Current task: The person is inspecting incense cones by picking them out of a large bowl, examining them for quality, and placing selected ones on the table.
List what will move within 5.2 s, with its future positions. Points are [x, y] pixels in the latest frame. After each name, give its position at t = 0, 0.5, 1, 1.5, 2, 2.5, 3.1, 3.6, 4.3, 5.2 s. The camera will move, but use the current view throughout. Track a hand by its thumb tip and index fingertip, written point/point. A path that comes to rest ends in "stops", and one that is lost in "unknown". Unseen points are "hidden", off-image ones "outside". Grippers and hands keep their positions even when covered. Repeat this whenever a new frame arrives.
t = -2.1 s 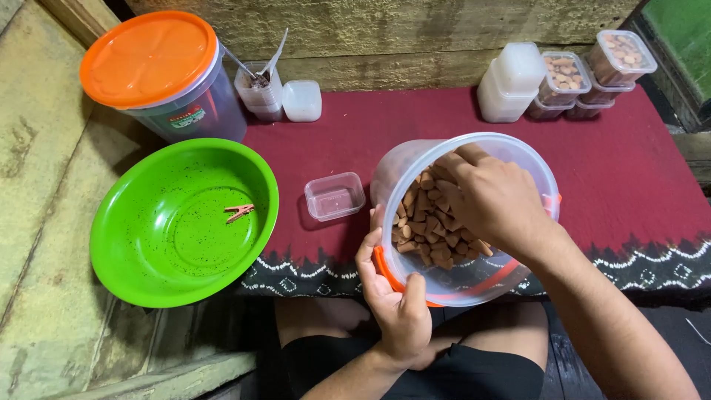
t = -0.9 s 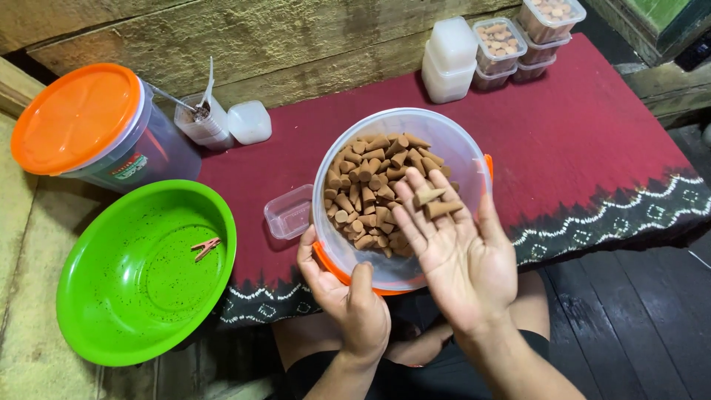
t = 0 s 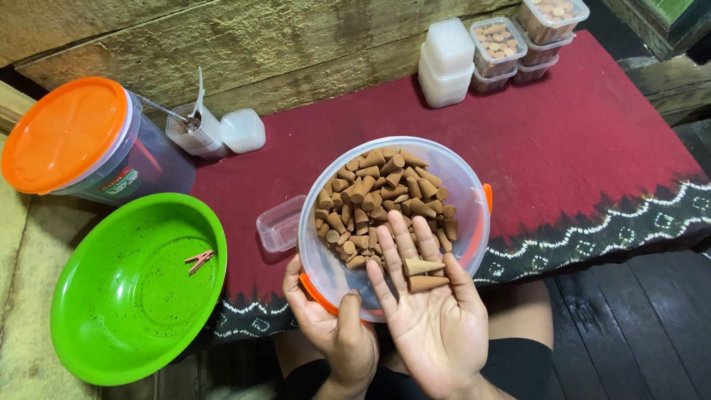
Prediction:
clear plastic bucket with orange handle: [394, 228] [393, 229] [383, 227] [377, 225] [380, 224] [380, 224] [371, 226] stops
pale tan incense cone: [421, 267] [425, 271] [501, 250] [503, 214] [504, 191] [505, 175] stops
brown incense cone: [427, 283] [430, 286] [503, 270] [511, 227] [516, 200] [519, 182] stops
left hand: [355, 295]/[301, 257] [354, 295]/[300, 258] [352, 296]/[294, 257] [348, 295]/[291, 254] [347, 291]/[291, 254] [343, 291]/[293, 253] [339, 297]/[290, 256] [337, 301]/[288, 262] [336, 302]/[288, 259] [335, 297]/[287, 253]
right hand: [447, 256]/[415, 215] [468, 254]/[427, 217] [531, 247]/[506, 201] [506, 164]/[510, 135] [502, 170]/[527, 132] [519, 163]/[567, 106] [425, 224]/[398, 203] [391, 242]/[381, 236] [398, 262]/[395, 237] [391, 268]/[399, 261]

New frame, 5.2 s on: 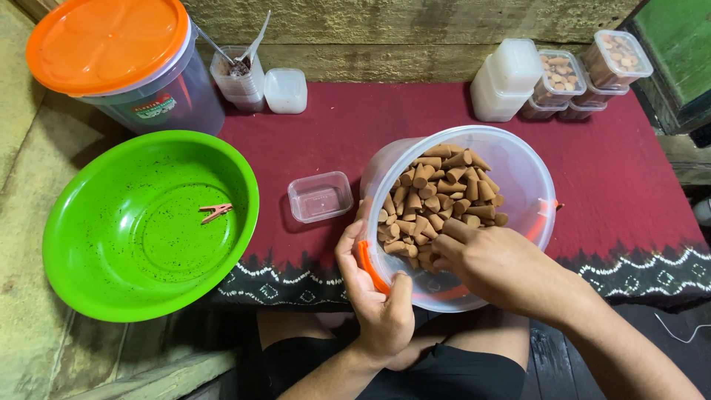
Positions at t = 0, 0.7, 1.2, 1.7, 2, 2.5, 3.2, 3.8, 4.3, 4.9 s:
clear plastic bucket with orange handle: [458, 218] [452, 215] [439, 205] [441, 202] [444, 202] [443, 203] [441, 201] [437, 199] [435, 198] [446, 204]
brown incense cone: hidden [579, 232] [524, 267] [509, 281] [517, 282] [518, 281] [568, 239] [601, 211] stops
brown incense cone: hidden [577, 252] [523, 282] [509, 294] [516, 293] [513, 294] hidden hidden [614, 225] [612, 225]
left hand: [401, 280]/[367, 223] [397, 272]/[355, 222] [403, 268]/[356, 215] [410, 266]/[369, 211] [414, 263]/[376, 208] [414, 267]/[374, 210] [405, 262]/[367, 209] [409, 255]/[374, 204] [407, 255]/[374, 200] [407, 261]/[358, 210]
right hand: [441, 263]/[451, 258] [597, 229]/[590, 209] [568, 268]/[540, 243] [531, 276]/[534, 262] [563, 282]/[544, 260] [540, 279]/[543, 261] [624, 199]/[636, 176] [594, 210]/[629, 178] [596, 227]/[663, 185] [617, 240]/[630, 230]

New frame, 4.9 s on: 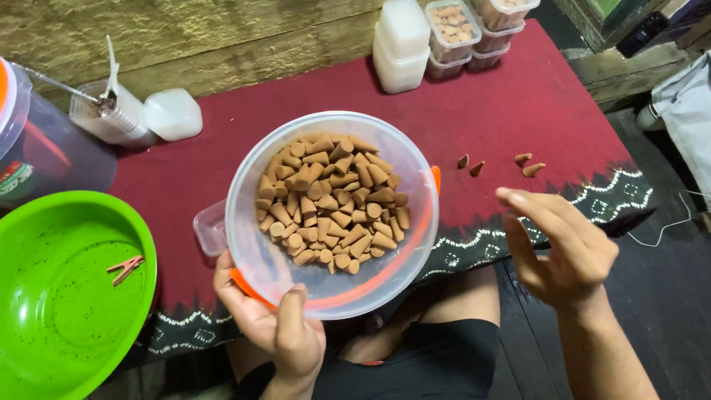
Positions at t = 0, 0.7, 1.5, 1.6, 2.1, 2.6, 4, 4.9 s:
clear plastic bucket with orange handle: [332, 214] [325, 228] [316, 224] [318, 225] [326, 221] [332, 227] [305, 236] [299, 237]
brown incense cone: [477, 169] [470, 166] [430, 180] [430, 180] hidden hidden hidden hidden
left hand: [300, 290]/[232, 251] [294, 305]/[226, 264] [292, 299]/[222, 260] [296, 300]/[224, 262] [296, 297]/[226, 262] [297, 303]/[236, 275] [273, 312]/[209, 272] [267, 313]/[205, 269]
right hand: [508, 207]/[511, 197] [457, 170]/[470, 173] [429, 157]/[412, 134] [459, 149]/[438, 131] [437, 232]/[427, 220] [369, 211]/[349, 176] [366, 199]/[357, 200] [319, 232]/[323, 226]

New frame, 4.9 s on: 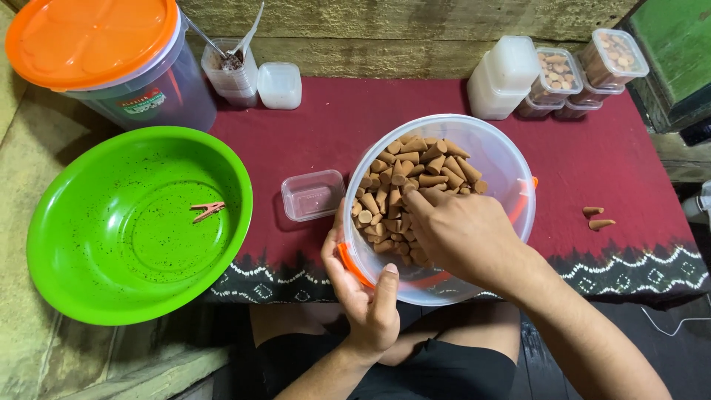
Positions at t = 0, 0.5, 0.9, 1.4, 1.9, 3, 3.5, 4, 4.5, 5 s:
clear plastic bucket with orange handle: [438, 209] [437, 204] [441, 202] [444, 199] [449, 200] [445, 200] stops
brown incense cone: hidden hidden [492, 200] [477, 226] [473, 194] [475, 199] [476, 214] [479, 207] [468, 204] [472, 207]
brown incense cone: hidden hidden [499, 222] [466, 206] hidden hidden hidden hidden hidden hidden
left hand: [392, 267]/[341, 215] [392, 262]/[341, 213] [397, 261]/[349, 215] [402, 258]/[352, 208] [408, 261]/[358, 211] [403, 261]/[353, 212] [404, 261]/[353, 211] [402, 258]/[352, 210] stops
right hand: [420, 215]/[425, 211] [424, 223]/[421, 199] [509, 206]/[506, 192] [479, 234]/[474, 191] [481, 205]/[477, 179] [490, 198]/[468, 175] [499, 195]/[469, 197] [506, 188]/[472, 184] [486, 193]/[476, 186] [502, 188]/[481, 190]

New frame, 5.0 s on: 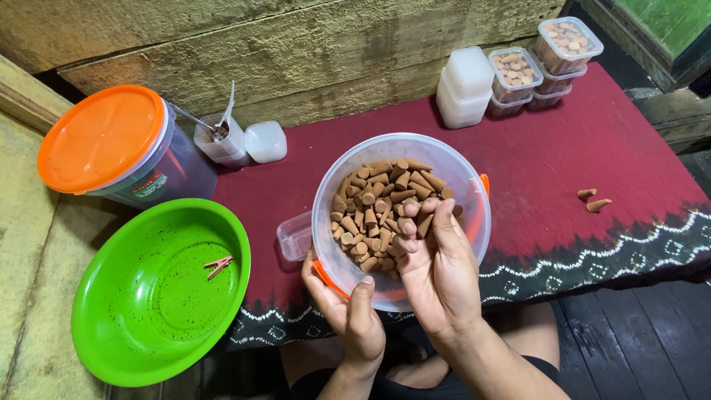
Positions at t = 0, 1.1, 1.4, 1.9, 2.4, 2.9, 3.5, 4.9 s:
clear plastic bucket with orange handle: [401, 222] [395, 225] [394, 224] [394, 223] [391, 221] [391, 217] [388, 216] [385, 217]
brown incense cone: [424, 224] [488, 312] [492, 306] [486, 299] [553, 270] hidden hidden [576, 217]
brown incense cone: hidden [495, 294] [498, 288] [485, 279] hidden hidden hidden hidden
right hand: [449, 201]/[429, 208] [532, 313]/[522, 258] [539, 312]/[518, 257] [521, 275]/[509, 269] [574, 245]/[552, 254] [510, 244]/[513, 244] [556, 219]/[573, 221] [588, 208]/[597, 214]

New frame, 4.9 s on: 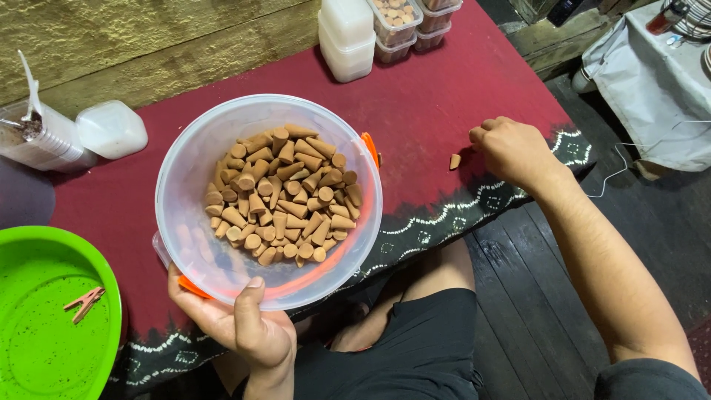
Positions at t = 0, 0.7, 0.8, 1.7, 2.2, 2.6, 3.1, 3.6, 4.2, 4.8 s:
clear plastic bucket with orange handle: [269, 201] [270, 201] [270, 201] [279, 204] [284, 211] [293, 213] [292, 210] [287, 205] [286, 203] [283, 201]
left hand: [261, 287]/[184, 254] [261, 286]/[182, 253] [262, 286]/[180, 252] [266, 288]/[189, 259] [265, 296]/[196, 269] [229, 319]/[136, 306] [294, 196]/[290, 181] [290, 185]/[293, 172] [276, 187]/[294, 172] [263, 191]/[273, 178]
right hand: [480, 145]/[488, 149] [464, 177]/[447, 171] [467, 173]/[452, 166] [456, 139]/[455, 132] [369, 205]/[373, 154] [356, 211]/[372, 135] [354, 207]/[379, 133] [353, 202]/[377, 127] [350, 200]/[377, 127] [342, 197]/[361, 122]

